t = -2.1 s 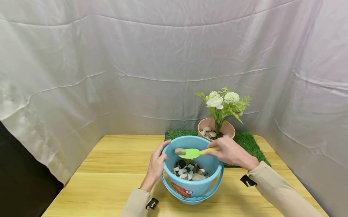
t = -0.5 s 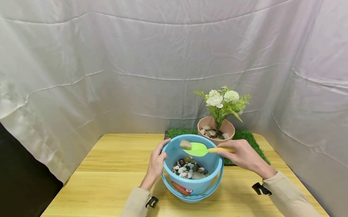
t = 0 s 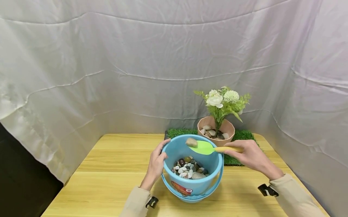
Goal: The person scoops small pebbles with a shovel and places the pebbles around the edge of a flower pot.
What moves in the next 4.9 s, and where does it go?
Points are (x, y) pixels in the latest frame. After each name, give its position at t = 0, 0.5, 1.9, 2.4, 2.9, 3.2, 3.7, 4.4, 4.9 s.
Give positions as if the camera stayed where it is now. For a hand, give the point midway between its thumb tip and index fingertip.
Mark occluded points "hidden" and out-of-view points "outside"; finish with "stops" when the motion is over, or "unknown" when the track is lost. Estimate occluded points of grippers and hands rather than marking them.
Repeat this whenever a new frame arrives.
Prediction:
green shovel with yellow handle: (214, 149) (223, 142) (236, 135) (233, 137) (224, 140) (218, 140) (207, 149) (201, 159) (202, 162)
gray-beige oblong pebble: (191, 143) (202, 134) hidden hidden hidden hidden hidden hidden hidden
right hand: (225, 150) (234, 144) (246, 137) (244, 139) (235, 142) (229, 143) (216, 150) (210, 159) (208, 160)

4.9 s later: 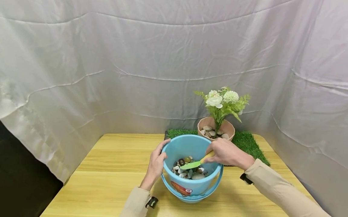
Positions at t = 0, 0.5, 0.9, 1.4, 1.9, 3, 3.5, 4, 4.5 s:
green shovel with yellow handle: (200, 162) (198, 163) (196, 159) (198, 161) (198, 158) (193, 158) (195, 154) (197, 151) (199, 151)
small amber pebble: (187, 160) (187, 160) (187, 160) (187, 160) (186, 160) (175, 165) (172, 157) (172, 152) (176, 149)
right hand: (206, 161) (204, 161) (206, 157) (207, 158) (202, 155) (199, 156) (203, 153) (206, 151) (210, 150)

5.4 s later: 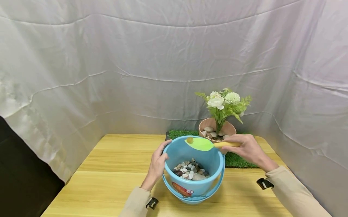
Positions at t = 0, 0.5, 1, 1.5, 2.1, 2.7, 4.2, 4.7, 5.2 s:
green shovel with yellow handle: (213, 145) (222, 138) (231, 138) (234, 140) (232, 140) (224, 142) (204, 165) (199, 164) (200, 167)
small amber pebble: (190, 140) (200, 131) (211, 128) (223, 133) hidden hidden hidden hidden hidden
right hand: (224, 146) (234, 140) (242, 141) (245, 143) (243, 143) (234, 145) (211, 162) (205, 162) (206, 164)

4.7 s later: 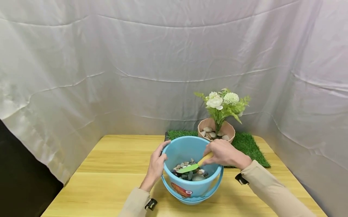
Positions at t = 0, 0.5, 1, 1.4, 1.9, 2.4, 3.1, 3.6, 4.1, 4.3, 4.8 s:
green shovel with yellow handle: (198, 165) (199, 168) (196, 163) (196, 163) (198, 159) (197, 156) (201, 151) (202, 151) (202, 150) (204, 149) (209, 148)
dark reddish-brown pebble: (178, 175) (178, 175) (179, 164) (182, 163) (183, 161) (179, 156) (180, 148) (181, 147) (181, 146) (183, 146) (188, 143)
right hand: (204, 162) (205, 164) (202, 161) (202, 160) (202, 159) (203, 156) (210, 152) (211, 151) (212, 150) (214, 150) (221, 150)

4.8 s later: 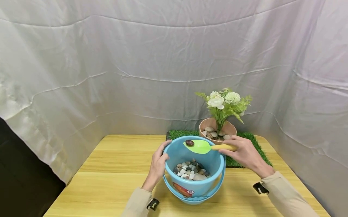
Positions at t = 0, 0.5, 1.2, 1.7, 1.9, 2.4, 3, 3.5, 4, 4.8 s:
green shovel with yellow handle: (210, 148) (215, 145) (230, 136) (234, 138) (234, 138) (234, 138) (234, 138) (240, 139) (248, 144) (253, 161)
dark reddish-brown pebble: (190, 143) (195, 139) (217, 131) (224, 132) (224, 134) (224, 139) stops
right hand: (222, 149) (227, 147) (241, 139) (246, 140) (246, 140) (245, 140) (244, 142) (250, 147) (254, 154) (259, 172)

